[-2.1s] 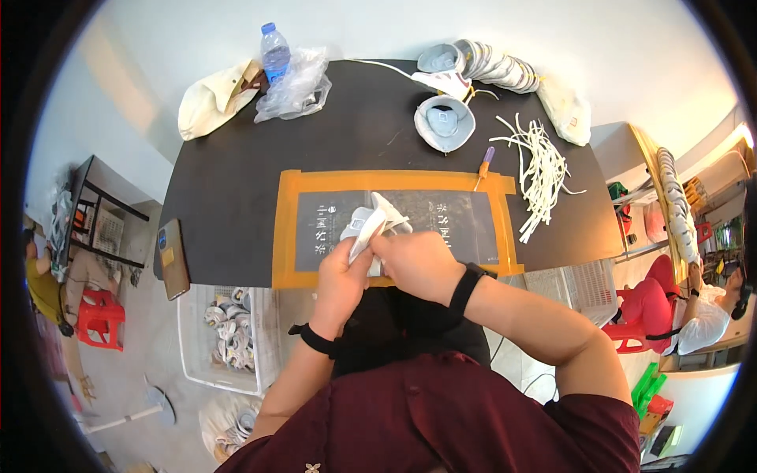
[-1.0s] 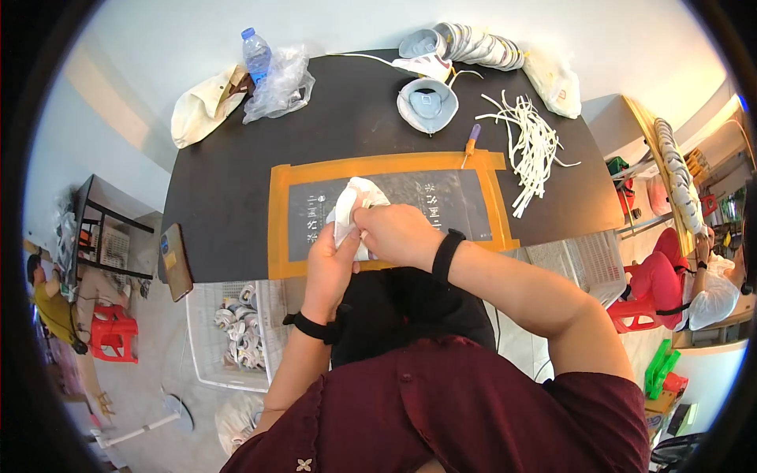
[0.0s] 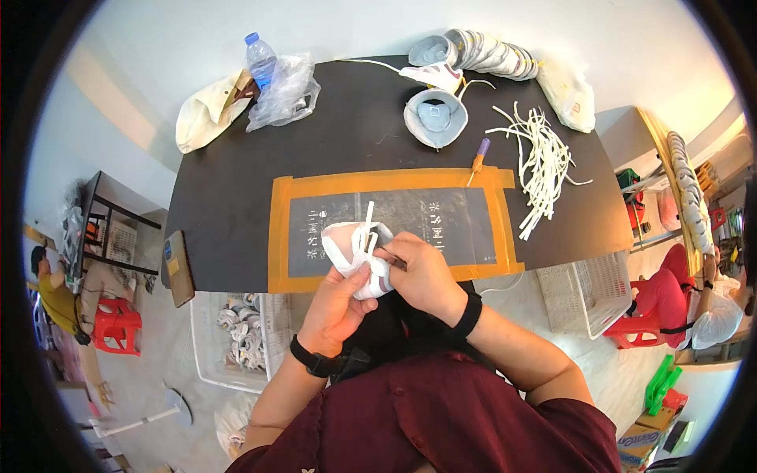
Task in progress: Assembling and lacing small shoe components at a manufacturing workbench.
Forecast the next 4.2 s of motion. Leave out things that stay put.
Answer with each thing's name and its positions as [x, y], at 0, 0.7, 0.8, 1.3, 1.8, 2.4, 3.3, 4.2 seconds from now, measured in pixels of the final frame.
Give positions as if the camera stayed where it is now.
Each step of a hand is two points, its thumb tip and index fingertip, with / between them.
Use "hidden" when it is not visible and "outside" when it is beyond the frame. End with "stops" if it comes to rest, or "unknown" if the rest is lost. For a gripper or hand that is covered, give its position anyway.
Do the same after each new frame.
white and pink shoe upper: [356, 255] [353, 248] [353, 249] [368, 268] [368, 277] [355, 291] [351, 255] [367, 276]
white shoelace: [365, 233] [364, 231] [365, 231] [369, 250] [381, 274] [379, 283] [362, 267] [371, 268]
green-handled lacing hook: [397, 263] [397, 274] [397, 274] [417, 270] [440, 265] hidden hidden [410, 251]
left hand: [362, 265]/[363, 247] [346, 256]/[346, 247] [346, 255]/[346, 248] [330, 263]/[347, 251] [338, 282]/[344, 267] [286, 285]/[324, 260] [318, 278]/[345, 226] [350, 272]/[359, 235]
right hand: [386, 267]/[375, 254] [395, 280]/[392, 273] [395, 282]/[391, 273] [419, 222]/[410, 225] [414, 276]/[410, 265] [408, 256]/[391, 258] [396, 272]/[382, 255] [381, 265]/[380, 260]

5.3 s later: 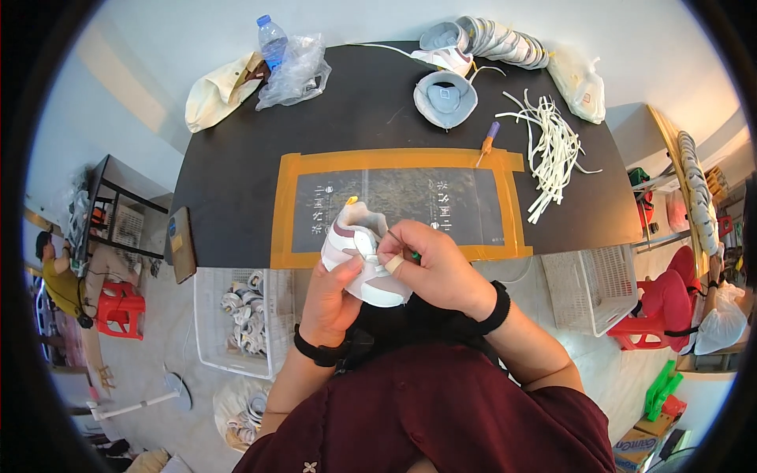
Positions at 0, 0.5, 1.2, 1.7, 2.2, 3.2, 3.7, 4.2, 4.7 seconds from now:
white and pink shoe upper: [362, 254] [362, 253] [361, 251] [343, 242] [342, 241] [364, 213] [366, 212] [357, 213] [356, 225]
white shoelace: [371, 258] [375, 259] [375, 251] [374, 245] [374, 245] hidden hidden hidden [375, 235]
green-handled lacing hook: [413, 254] [409, 255] [403, 254] [384, 257] hidden hidden hidden hidden [426, 183]
left hand: [358, 259]/[353, 216] [366, 263]/[362, 225] [379, 263]/[368, 229] [364, 256]/[353, 228] [365, 255]/[356, 232] [379, 229]/[375, 208] [378, 226]/[374, 206] [374, 227]/[371, 208] [355, 235]/[361, 213]
right hand: [384, 264]/[388, 256] [386, 262]/[388, 256] [396, 260]/[397, 251] [394, 267]/[386, 260] [392, 264]/[386, 261] [389, 226]/[394, 220] [390, 223]/[396, 221] [380, 220]/[386, 213] [394, 206]/[391, 197]

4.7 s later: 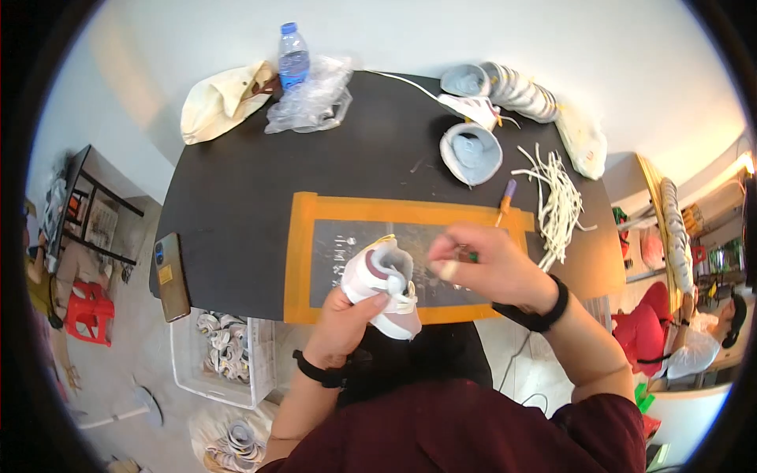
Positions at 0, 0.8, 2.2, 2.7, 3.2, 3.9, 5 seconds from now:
white and pink shoe upper: [383, 284] [384, 303] [401, 326] [427, 276] [427, 263] [430, 272] [426, 273]
white shoelace: [403, 296] [396, 307] hidden hidden [422, 265] hidden hidden
green-handled lacing hook: [470, 255] hidden hidden [455, 264] hidden hidden hidden
left hand: [383, 295]/[388, 271] [382, 305]/[374, 270] [395, 358]/[376, 299] [427, 316]/[430, 298] [424, 325]/[442, 299] [424, 256]/[431, 254] [426, 259]/[427, 253]
right hand: [437, 276]/[431, 265] [398, 286]/[393, 280] [443, 327]/[434, 306] [438, 275]/[434, 234] [442, 235]/[445, 217] [435, 304]/[436, 297] [431, 305]/[432, 275]

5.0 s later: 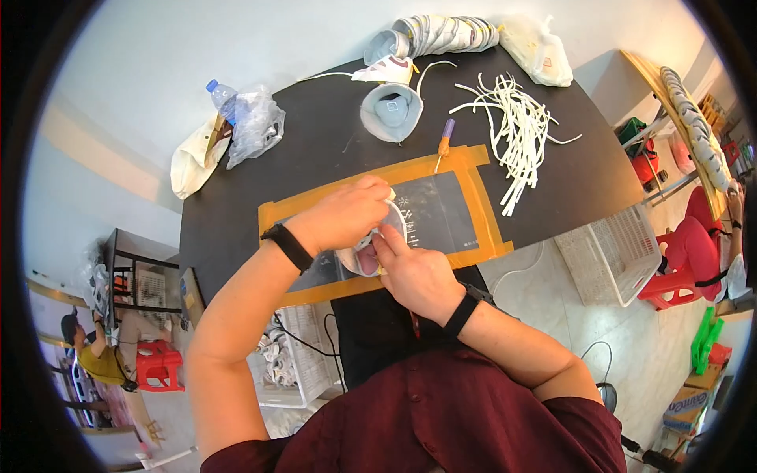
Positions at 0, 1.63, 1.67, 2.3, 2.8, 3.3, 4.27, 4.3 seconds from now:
white and pink shoe upper: [376, 240] [370, 233] [370, 232] [367, 235] [366, 234] [366, 231] [357, 233] [357, 233]
left hand: [374, 226]/[373, 220] [370, 217]/[368, 210] [370, 217]/[367, 210] [361, 213]/[358, 212] [361, 213]/[358, 212] [367, 216]/[360, 210] [358, 209]/[350, 208] [358, 209]/[349, 208]
right hand: [391, 270]/[381, 240] [386, 265]/[379, 229] [387, 265]/[380, 230] [382, 260]/[378, 232] [381, 256]/[379, 234] [381, 253]/[379, 230] [371, 251]/[372, 229] [371, 251]/[372, 230]

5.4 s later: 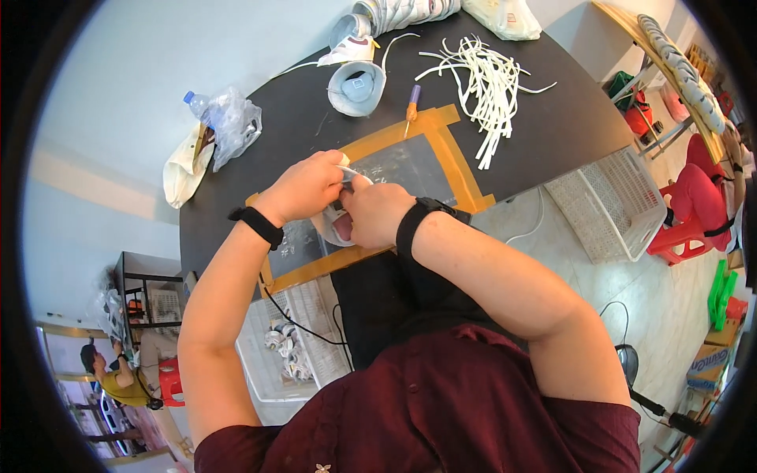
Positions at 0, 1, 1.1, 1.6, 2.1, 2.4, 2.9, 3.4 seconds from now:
left hand: [338, 188]/[332, 189] [328, 215]/[319, 211] [328, 214]/[319, 211] [332, 215]/[325, 214] [329, 214]/[323, 212] [327, 215]/[324, 209] [322, 213]/[322, 207] [320, 211]/[317, 207]
right hand: [348, 230]/[352, 202] [366, 240]/[356, 221] [365, 241]/[356, 222] [369, 244]/[356, 224] [366, 243]/[352, 217] [364, 243]/[349, 217] [359, 237]/[339, 208] [357, 237]/[338, 208]

